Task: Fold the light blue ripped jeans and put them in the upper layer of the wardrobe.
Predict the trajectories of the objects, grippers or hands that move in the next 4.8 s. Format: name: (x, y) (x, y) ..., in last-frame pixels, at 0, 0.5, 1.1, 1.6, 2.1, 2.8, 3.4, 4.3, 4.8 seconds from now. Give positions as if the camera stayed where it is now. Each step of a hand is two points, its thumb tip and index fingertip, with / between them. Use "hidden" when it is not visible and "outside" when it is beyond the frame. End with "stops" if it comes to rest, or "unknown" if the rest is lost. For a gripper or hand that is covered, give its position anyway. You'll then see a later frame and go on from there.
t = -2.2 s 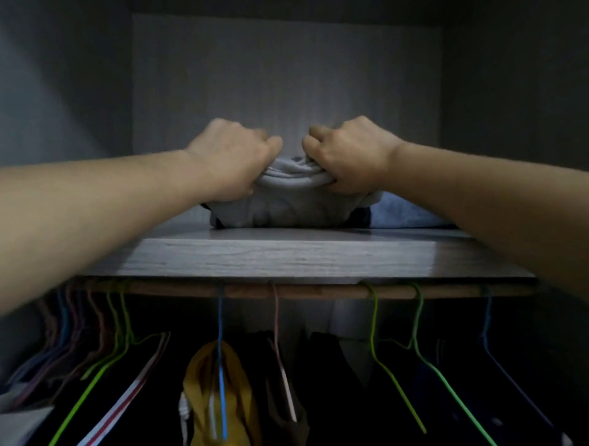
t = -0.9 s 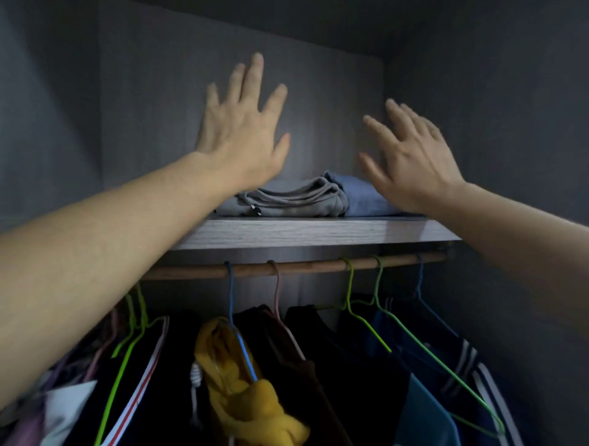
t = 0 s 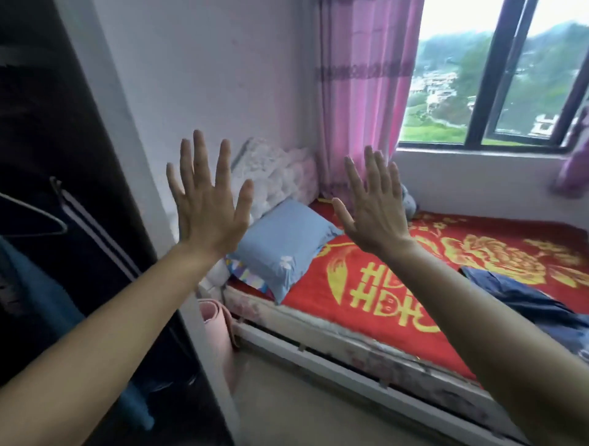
light blue ripped jeans: hidden outside outside outside outside (579, 368) (578, 372) (573, 371) (577, 347)
left hand: (247, 180)/(223, 143) (441, 218)/(429, 194) outside outside outside (555, 344)/(552, 347) outside (578, 340)/(578, 341) (560, 310)/(554, 305)
right hand: (337, 198)/(351, 156) (517, 241)/(537, 211) outside outside outside outside outside outside outside

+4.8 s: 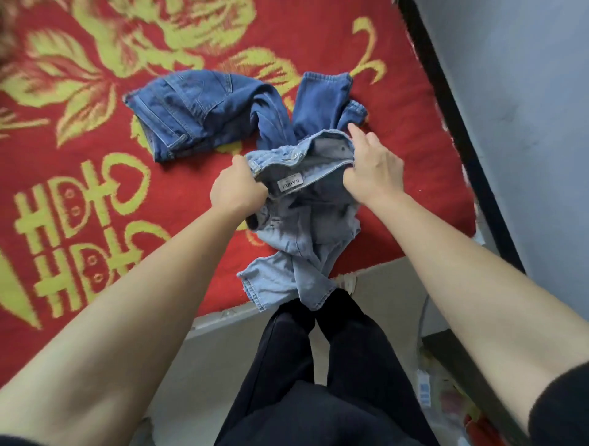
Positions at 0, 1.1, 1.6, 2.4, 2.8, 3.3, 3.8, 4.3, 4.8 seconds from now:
light blue ripped jeans: (299, 211) outside hidden outside hidden (0, 233) (98, 253) (147, 253) (149, 267)

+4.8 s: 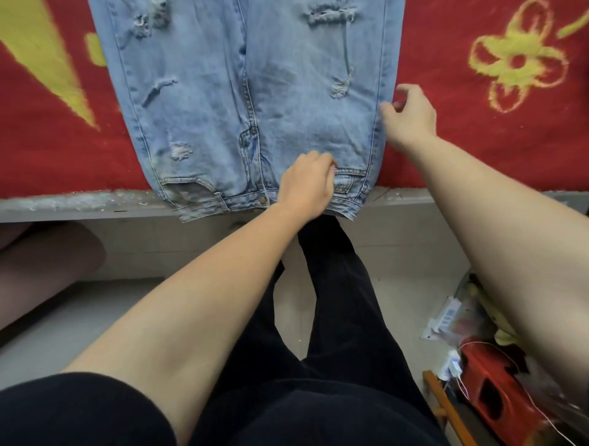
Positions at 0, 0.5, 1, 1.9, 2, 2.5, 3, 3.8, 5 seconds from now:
light blue ripped jeans: (253, 92) (256, 103) (222, 87) (190, 94) (184, 68) (182, 20) outside outside outside
left hand: (332, 165)/(328, 167) (373, 176)/(349, 163) (289, 175)/(285, 174) (158, 175)/(153, 174) (142, 164)/(140, 157) outside outside outside outside
right hand: (387, 103)/(395, 90) (382, 70)/(384, 73) (301, 36)/(303, 5) (139, 72)/(127, 36) (143, 55)/(129, 23) outside outside outside outside

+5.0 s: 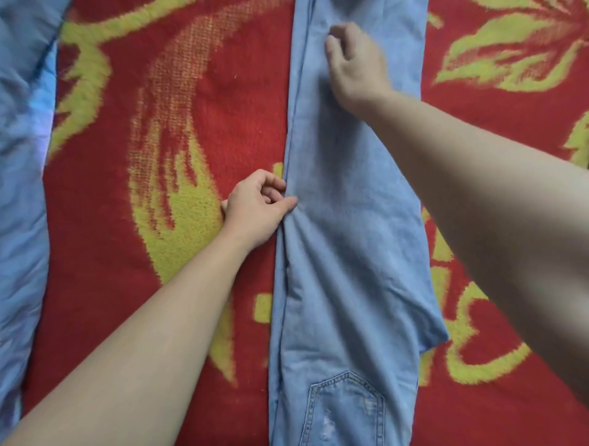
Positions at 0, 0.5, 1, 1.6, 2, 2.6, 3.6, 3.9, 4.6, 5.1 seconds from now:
light blue ripped jeans: (350, 211) (350, 191) (346, 204) (349, 252) (351, 278) (375, 343) outside (384, 427) (361, 361) (365, 374)
left hand: (298, 197)/(285, 193) (293, 187)/(286, 192) (289, 187)/(286, 188) (319, 274)/(285, 238) (292, 348)/(254, 320) outside outside outside (315, 365)/(282, 344) (340, 433)/(326, 383)
right hand: (332, 42)/(332, 39) (331, 2)/(337, 19) (321, 78)/(327, 46) (373, 301)/(394, 263) (381, 340)/(413, 301) outside outside outside/(419, 442) (419, 358)/(440, 328) (366, 434)/(384, 384)

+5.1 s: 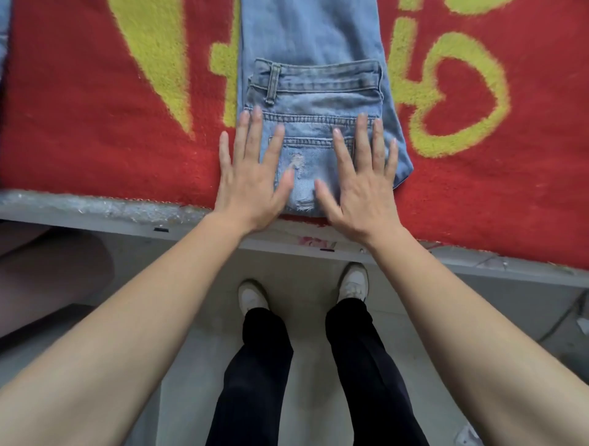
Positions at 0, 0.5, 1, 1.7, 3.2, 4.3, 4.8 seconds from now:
light blue ripped jeans: (315, 106) (314, 97) (283, 142) (293, 96) (296, 83) (293, 117) (300, 141)
left hand: (290, 172)/(279, 129) (262, 205)/(281, 154) (228, 308)/(254, 267) (228, 87)/(211, 97) outside (250, 99)/(263, 86) (266, 118)/(272, 87)
right hand: (318, 184)/(338, 135) (351, 205)/(343, 159) (350, 316)/(334, 272) (349, 65)/(366, 65) outside (334, 105)/(323, 89) (332, 109)/(328, 71)

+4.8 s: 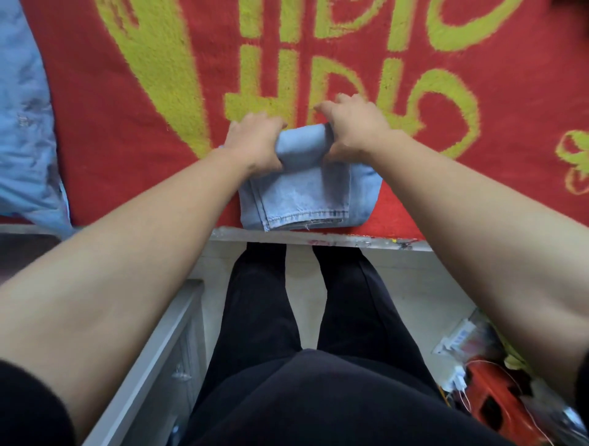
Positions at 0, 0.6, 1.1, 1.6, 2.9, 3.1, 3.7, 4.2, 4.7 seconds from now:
light blue ripped jeans: (306, 179) (288, 148) hidden hidden hidden hidden hidden hidden hidden
left hand: (277, 165)/(279, 131) (243, 146)/(254, 129) unknown
right hand: (330, 156)/(326, 115) (334, 136)/(325, 116) unknown

